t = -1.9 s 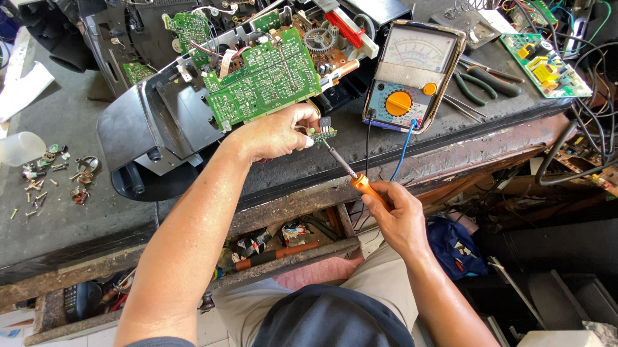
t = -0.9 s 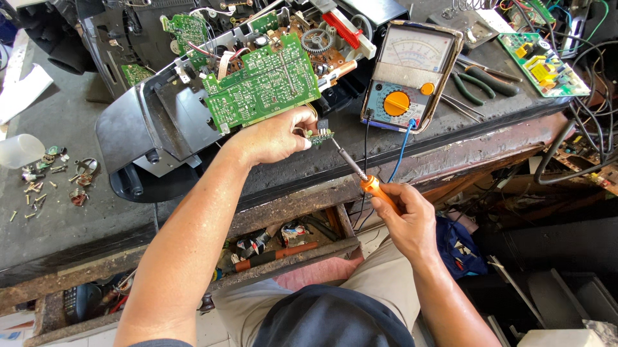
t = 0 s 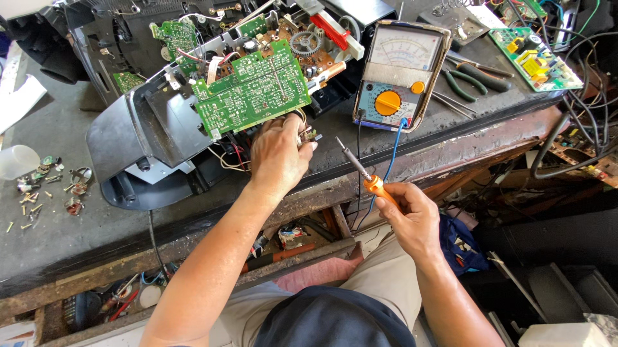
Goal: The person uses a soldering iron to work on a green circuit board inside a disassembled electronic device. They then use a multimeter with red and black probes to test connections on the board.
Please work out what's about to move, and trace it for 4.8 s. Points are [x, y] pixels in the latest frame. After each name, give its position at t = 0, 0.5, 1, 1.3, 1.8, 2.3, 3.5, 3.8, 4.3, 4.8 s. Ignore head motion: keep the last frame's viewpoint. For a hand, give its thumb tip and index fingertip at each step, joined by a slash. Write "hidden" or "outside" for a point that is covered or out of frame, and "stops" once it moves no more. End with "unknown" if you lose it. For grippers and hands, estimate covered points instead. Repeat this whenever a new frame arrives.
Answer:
orange-handled soldering iron: [374, 184] [565, 13] outside outside outside outside [483, 2] stops
narrow green and brown circuit board: [303, 142] [307, 133] [299, 142] [302, 143] [302, 143] [300, 136] [280, 156] [281, 149] [278, 145] [280, 151]
left hand: [313, 152]/[303, 138] [324, 144]/[308, 136] [316, 147]/[308, 136] [316, 144]/[310, 135] [309, 137]/[312, 139] [314, 160]/[310, 139] [254, 188]/[231, 165] [243, 186]/[228, 170] [269, 170]/[247, 152] [242, 179]/[249, 174]
right hand: [381, 202]/[389, 190] [566, 32]/[574, 30] [527, 2]/outside outside outside outside [311, 163]/[311, 131] [311, 153]/[319, 131] [305, 151]/[310, 126] [302, 158]/[307, 124]

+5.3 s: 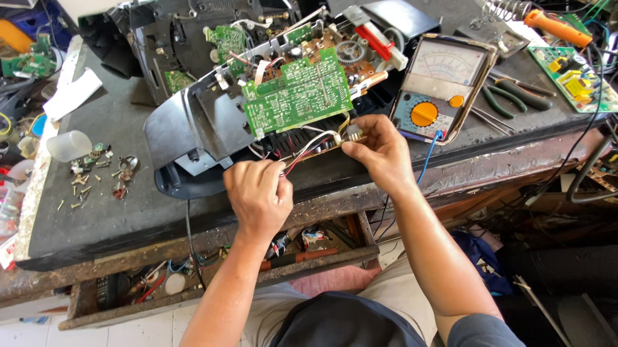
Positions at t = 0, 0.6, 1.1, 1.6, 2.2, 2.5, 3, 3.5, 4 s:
wooden tool drawer: [214, 276] [214, 276] [214, 276] [214, 276] [214, 276] [214, 276] [225, 272] [223, 268] [226, 250]
black power cord: [191, 246] [191, 246] [191, 246] [191, 246] [191, 246] [191, 246] [191, 246] [191, 246] [204, 249]
left hand: [276, 177]/[283, 171] [271, 170]/[275, 170] [270, 173]/[276, 175] [275, 177]/[283, 179] [279, 177]/[270, 165] [242, 225]/[236, 219] [197, 280]/[196, 285] [191, 303]/[179, 308] [262, 280]/[263, 276]
right hand: [344, 150]/[355, 127] [349, 147]/[363, 126] [355, 137]/[369, 119] [354, 143]/[367, 121] [332, 152]/[344, 140] [373, 190]/[377, 180] [394, 271]/[395, 271] [337, 271]/[330, 280] [308, 273]/[310, 275]

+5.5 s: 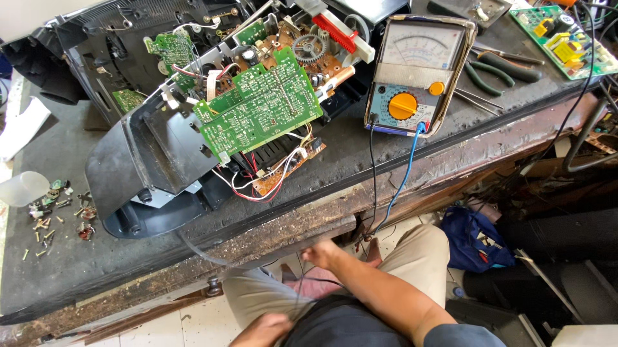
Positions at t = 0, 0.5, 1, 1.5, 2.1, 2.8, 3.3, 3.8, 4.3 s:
narrow green and brown circuit board: [289, 169] [289, 169] [289, 169] [289, 169] [294, 159] [295, 162] [290, 155] [293, 155] [292, 164]
black power cord: [246, 267] [262, 257] [306, 278] [314, 282] [311, 285] [309, 286] [309, 283] [311, 280] [316, 285]
left hand: [293, 327]/[285, 335] [217, 332]/[215, 328] [258, 274]/[261, 265] [284, 211]/[284, 202] [300, 176]/[286, 150] [295, 182]/[290, 157] [288, 176]/[290, 151] [292, 179]/[293, 154] [324, 217]/[322, 204]
right hand: [307, 247]/[302, 254] [314, 253]/[306, 251] [330, 235]/[326, 237] [328, 236]/[329, 233] [325, 226]/[323, 222] [324, 230]/[322, 219] [323, 234]/[325, 218] [326, 240]/[323, 237] [328, 228]/[329, 229]

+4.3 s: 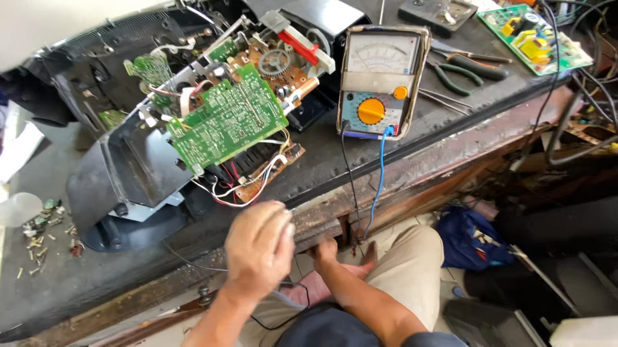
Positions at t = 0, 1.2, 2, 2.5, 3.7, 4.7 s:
black power cord: [304, 292] [171, 291] stops
red probe with blue lead: hidden [380, 185] [381, 235] [311, 274] [255, 316] [233, 282]
grey probe with black lead: hidden hidden hidden hidden [409, 314] [307, 207]
orange multimeter dial: [371, 112] [353, 116] [362, 115] [356, 117] stops
left hand: [290, 225]/[288, 213] [380, 198]/[379, 180] [393, 245]/[396, 253] [319, 276]/[321, 273] [268, 291]/[267, 293] [230, 256]/[239, 240]
right hand: [316, 235]/[316, 236] [354, 115]/[362, 123] [364, 122]/[379, 117] [332, 180]/[346, 179] outside [305, 225]/[303, 209]

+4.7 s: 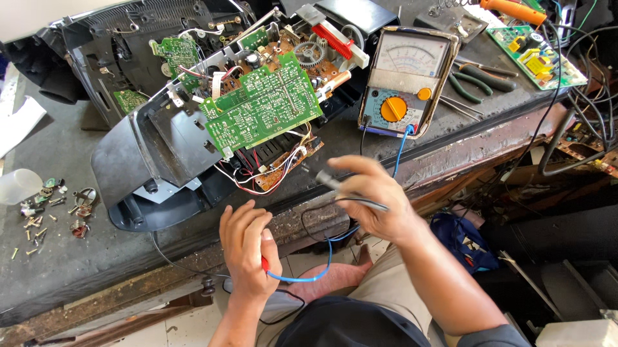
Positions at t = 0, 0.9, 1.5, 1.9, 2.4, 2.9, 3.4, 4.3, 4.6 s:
narrow green and brown circuit board: [289, 165] [289, 165] [284, 167] [283, 160] [277, 150] stops
red probe with blue lead: [265, 263] [259, 258] [268, 254] [260, 258] [295, 204] [296, 209] [287, 196] stops
grey probe with black lead: [346, 191] [345, 172] [334, 158] [346, 151] [343, 144] [341, 142] [344, 141] [346, 144] [385, 161]
left hand: [263, 236]/[270, 222] [259, 246]/[274, 242] [269, 239]/[271, 215] [256, 275]/[257, 236] [309, 191]/[305, 190] [309, 196]/[307, 196] [302, 182]/[295, 183] stops
right hand: [343, 208]/[341, 193] [324, 181]/[328, 157] [322, 166]/[322, 144] [322, 157]/[329, 151] [317, 152]/[322, 147] [318, 148]/[321, 144] [317, 148]/[321, 140] [321, 150]/[323, 137] [371, 160]/[357, 141]

